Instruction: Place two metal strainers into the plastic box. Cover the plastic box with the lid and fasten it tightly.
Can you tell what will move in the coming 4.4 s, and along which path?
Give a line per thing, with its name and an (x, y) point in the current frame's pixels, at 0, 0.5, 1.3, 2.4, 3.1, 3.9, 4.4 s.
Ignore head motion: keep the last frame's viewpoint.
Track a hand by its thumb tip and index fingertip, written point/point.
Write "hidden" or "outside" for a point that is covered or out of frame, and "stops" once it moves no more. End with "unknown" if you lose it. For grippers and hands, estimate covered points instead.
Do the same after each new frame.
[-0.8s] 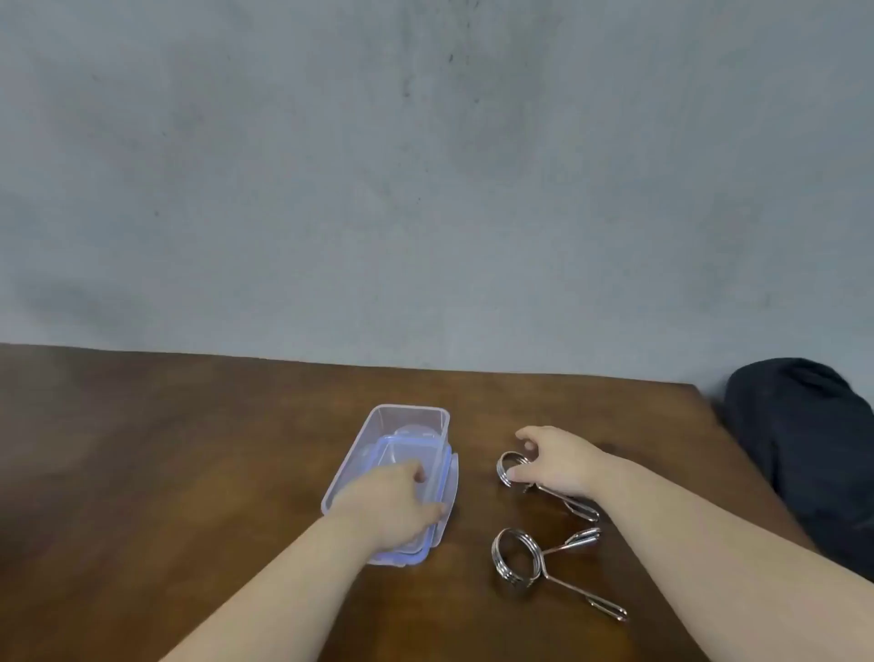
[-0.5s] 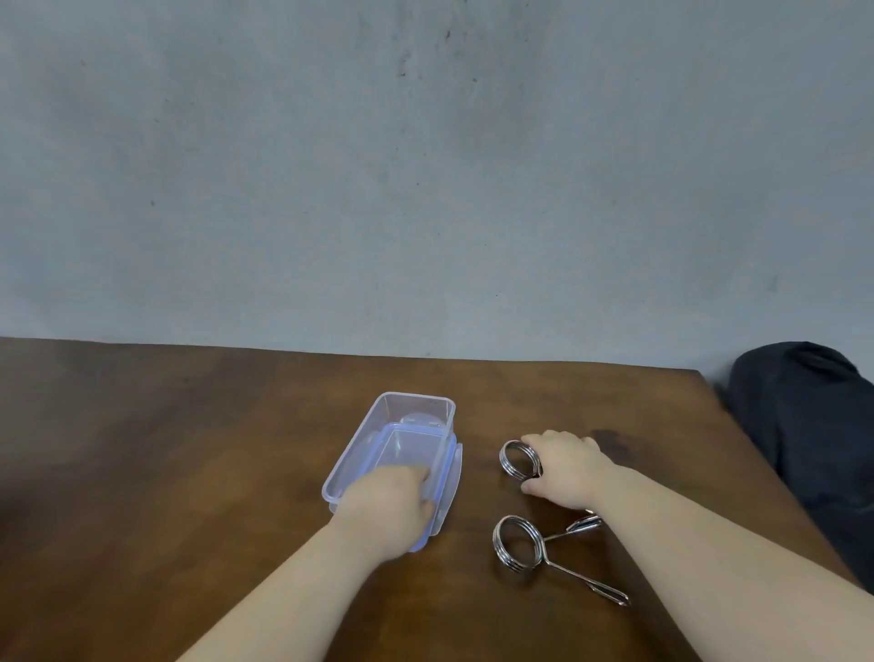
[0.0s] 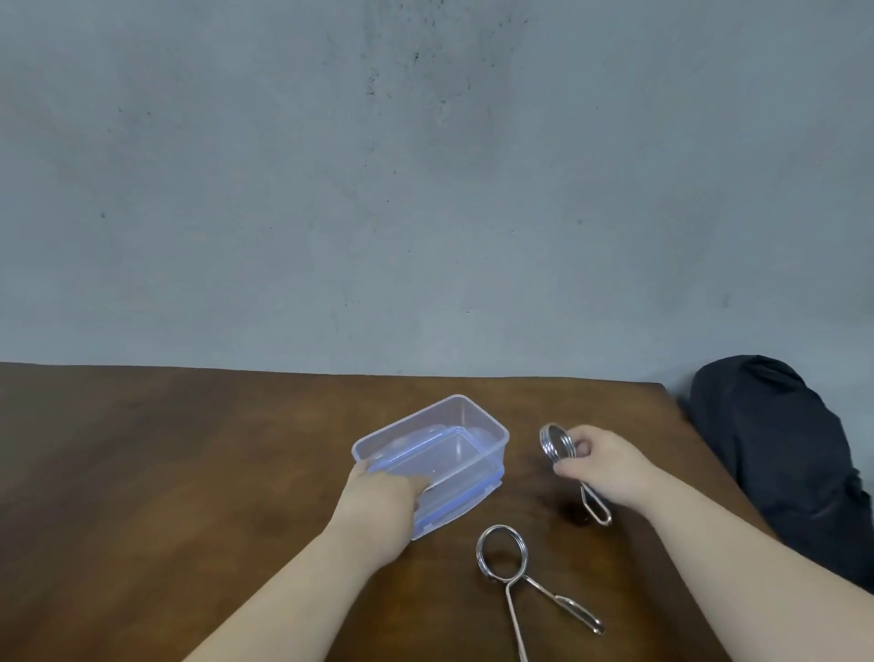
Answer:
clear plastic box: (432, 459) (483, 464) (481, 462) (481, 462) (481, 462) (486, 463) (513, 420)
clear lid with blue rim: (440, 479) (487, 490) (482, 491) stops
coiled metal strainer with handles: (574, 471) (479, 447) (463, 468) (463, 468) (463, 468) (463, 468) (490, 420)
coiled metal strainer with handles: (520, 584) (520, 584) (520, 584) (492, 431) (486, 460) (492, 460) (516, 421)
left hand: (389, 499)/(421, 473) (427, 489)/(461, 473) (447, 511)/(417, 440) (447, 512)/(436, 450) (446, 511)/(440, 453) (453, 530)/(423, 456) (427, 518)/(438, 513)
right hand: (556, 471)/(559, 455) (468, 455)/(453, 424) (480, 439)/(481, 453) (476, 430)/(485, 407) (496, 474)/(491, 467) (501, 485)/(516, 492) (527, 449)/(552, 458)

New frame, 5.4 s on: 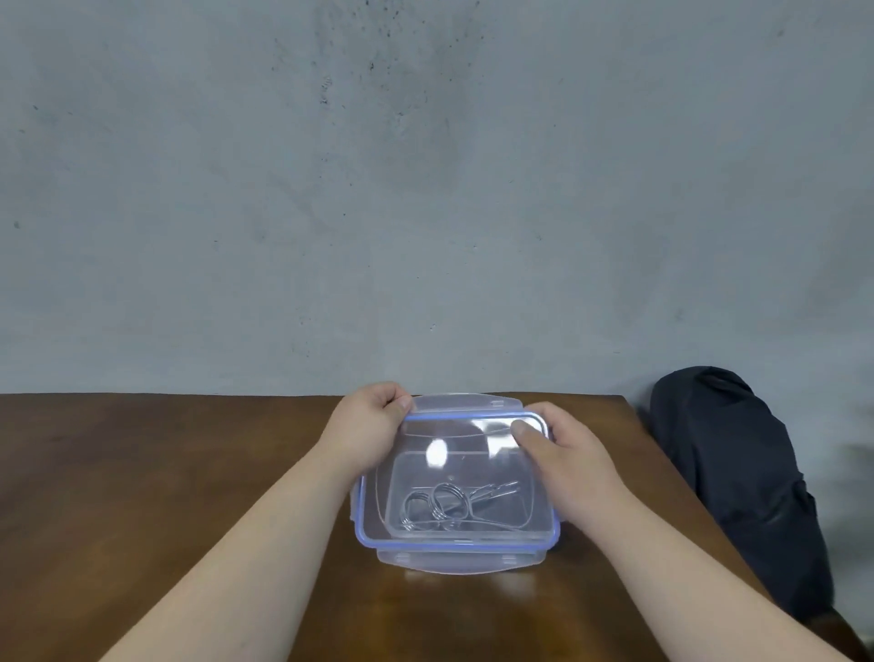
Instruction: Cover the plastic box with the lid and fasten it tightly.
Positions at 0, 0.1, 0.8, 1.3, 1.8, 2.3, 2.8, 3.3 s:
clear lid with blue rim: (456, 480) (464, 478) (469, 488) (470, 490) (470, 490) (474, 495) (472, 505) (473, 506)
left hand: (401, 400)/(404, 424) (415, 395)/(408, 423) (403, 452)/(410, 456) (397, 460)/(409, 471) (403, 461)/(414, 435) (460, 536)/(439, 442) (445, 562)/(451, 450) (461, 576)/(453, 448)
right hand: (522, 419)/(511, 436) (525, 415)/(516, 431) (523, 442)/(524, 460) (524, 444)/(512, 459) (522, 459)/(505, 434) (491, 519)/(493, 439) (508, 568)/(476, 458) (496, 584)/(474, 459)

